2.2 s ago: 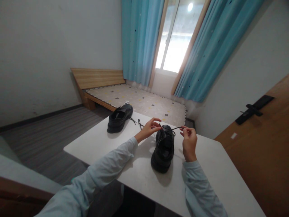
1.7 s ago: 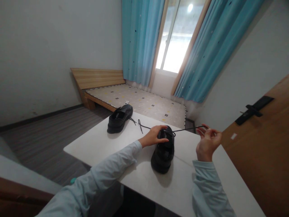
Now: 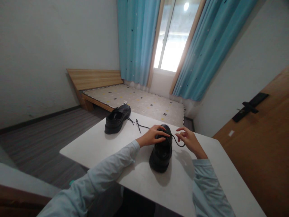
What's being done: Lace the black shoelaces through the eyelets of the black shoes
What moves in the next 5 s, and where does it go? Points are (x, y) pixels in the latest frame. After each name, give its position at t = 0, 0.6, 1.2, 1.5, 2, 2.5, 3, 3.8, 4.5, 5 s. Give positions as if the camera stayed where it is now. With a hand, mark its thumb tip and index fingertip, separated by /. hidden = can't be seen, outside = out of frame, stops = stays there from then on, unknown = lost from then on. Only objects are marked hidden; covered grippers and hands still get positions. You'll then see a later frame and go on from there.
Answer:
black shoelace: (174, 138) (174, 143) (171, 139) (170, 137) (169, 135) (169, 135) (162, 128) (159, 132) (158, 130) (160, 136)
left hand: (165, 140)/(170, 136) (165, 140)/(169, 136) (164, 140)/(168, 136) (166, 139)/(168, 137) (168, 138)/(167, 136) (165, 134)/(165, 134) (155, 118)/(153, 120) (152, 115)/(151, 117) (149, 114)/(149, 115) (160, 133)/(160, 133)
right hand: (175, 133)/(176, 132) (171, 137)/(171, 133) (168, 136)/(168, 131) (168, 136)/(168, 131) (168, 134)/(169, 131) (166, 141)/(166, 131) (167, 141)/(168, 130) (167, 141)/(168, 130) (167, 142)/(169, 131) (166, 140)/(168, 134)

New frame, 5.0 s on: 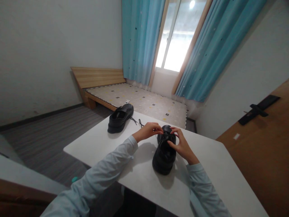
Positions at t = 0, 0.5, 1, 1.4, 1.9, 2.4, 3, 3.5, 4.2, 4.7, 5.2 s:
black shoelace: (163, 137) (163, 138) (162, 139) (165, 136) (168, 134) (172, 134) (171, 142) (172, 146) (165, 135) stops
left hand: (163, 133)/(163, 134) (164, 137)/(163, 136) (165, 138)/(163, 137) (167, 143)/(166, 132) (166, 144)/(168, 128) (166, 144)/(167, 128) (165, 143)/(165, 131) (165, 143)/(166, 131) (144, 129)/(147, 127) (141, 129)/(142, 130) (150, 123)/(151, 123)
right hand: (169, 141)/(171, 134) (167, 140)/(167, 139) (166, 139)/(166, 139) (166, 139)/(167, 139) (171, 135)/(172, 138) (185, 129)/(184, 133) (184, 136)/(182, 139) (180, 145)/(179, 148) (180, 137)/(179, 137) (179, 135)/(179, 134) (179, 133)/(178, 132)

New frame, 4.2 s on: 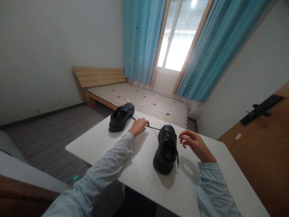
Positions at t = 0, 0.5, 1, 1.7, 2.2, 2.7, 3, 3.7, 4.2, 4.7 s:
black shoelace: (166, 134) (167, 135) (165, 133) (169, 135) (171, 129) (173, 131) (171, 124) (176, 128) (176, 129) (176, 132)
left hand: (145, 129)/(149, 127) (143, 129)/(143, 129) (152, 122)/(152, 122) (168, 132)/(170, 132) (164, 132)/(165, 128) (160, 134)/(160, 133) (161, 126)/(160, 126) (171, 133)/(172, 130) (172, 136)/(171, 135) (172, 135)/(171, 136)
right hand: (182, 136)/(181, 136) (181, 135)/(181, 134) (180, 133)/(180, 132) (172, 133)/(170, 132) (183, 129)/(183, 130) (185, 129)/(186, 130) (181, 133)/(183, 133) (179, 134)/(179, 134) (176, 136)/(179, 135) (176, 137)/(176, 137)

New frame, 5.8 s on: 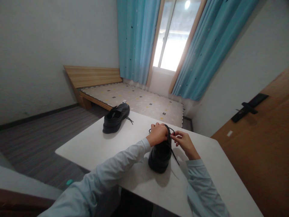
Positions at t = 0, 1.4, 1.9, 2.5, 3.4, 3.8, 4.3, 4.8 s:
black shoelace: (171, 133) (167, 133) (166, 134) (160, 131) (159, 131) (161, 134) stops
left hand: (167, 137)/(166, 137) (154, 115)/(152, 118) (146, 111)/(146, 114) (142, 106)/(140, 110) (149, 114)/(150, 115) (158, 129)/(159, 129) (159, 133)/(159, 133) (160, 134)/(161, 134)
right hand: (170, 136)/(171, 137) (180, 132)/(177, 133) (176, 138)/(177, 140) (167, 141)/(169, 129) (166, 141)/(168, 134) (167, 137)/(165, 137) (168, 134)/(163, 135) (166, 134)/(162, 136)

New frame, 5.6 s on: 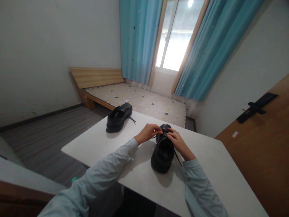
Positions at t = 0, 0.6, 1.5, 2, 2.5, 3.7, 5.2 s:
black shoelace: (163, 136) (163, 136) (170, 135) (172, 134) (172, 136) stops
left hand: (162, 133)/(162, 133) (163, 134)/(162, 133) (167, 143)/(168, 126) (166, 143)/(167, 127) (165, 142)/(167, 131) (166, 142)/(168, 130) (168, 139)/(168, 138)
right hand: (167, 135)/(163, 136) (167, 135)/(165, 136) (185, 126)/(182, 128) (197, 126)/(195, 128) (209, 126)/(208, 131) (171, 136)/(171, 132) (168, 140)/(170, 130)

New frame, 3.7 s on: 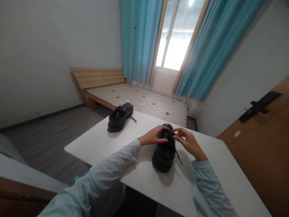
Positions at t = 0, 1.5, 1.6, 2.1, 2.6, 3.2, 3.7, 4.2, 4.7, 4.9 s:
black shoelace: (172, 137) (173, 136) (173, 136) (173, 137) (168, 134) (167, 138) stops
left hand: (168, 142)/(170, 130) (170, 138)/(169, 137) (170, 138)/(169, 138) (169, 137)/(168, 137) (164, 125)/(162, 127) (165, 132)/(163, 134) (166, 133)/(165, 135) (164, 131)/(163, 130) (167, 131)/(164, 131) (165, 130)/(163, 131)
right hand: (173, 136)/(172, 132) (169, 139)/(171, 130) (169, 140)/(171, 129) (170, 140)/(170, 130) (170, 142)/(170, 131) (170, 142)/(171, 132) (170, 142)/(171, 131) (173, 132)/(173, 134) stops

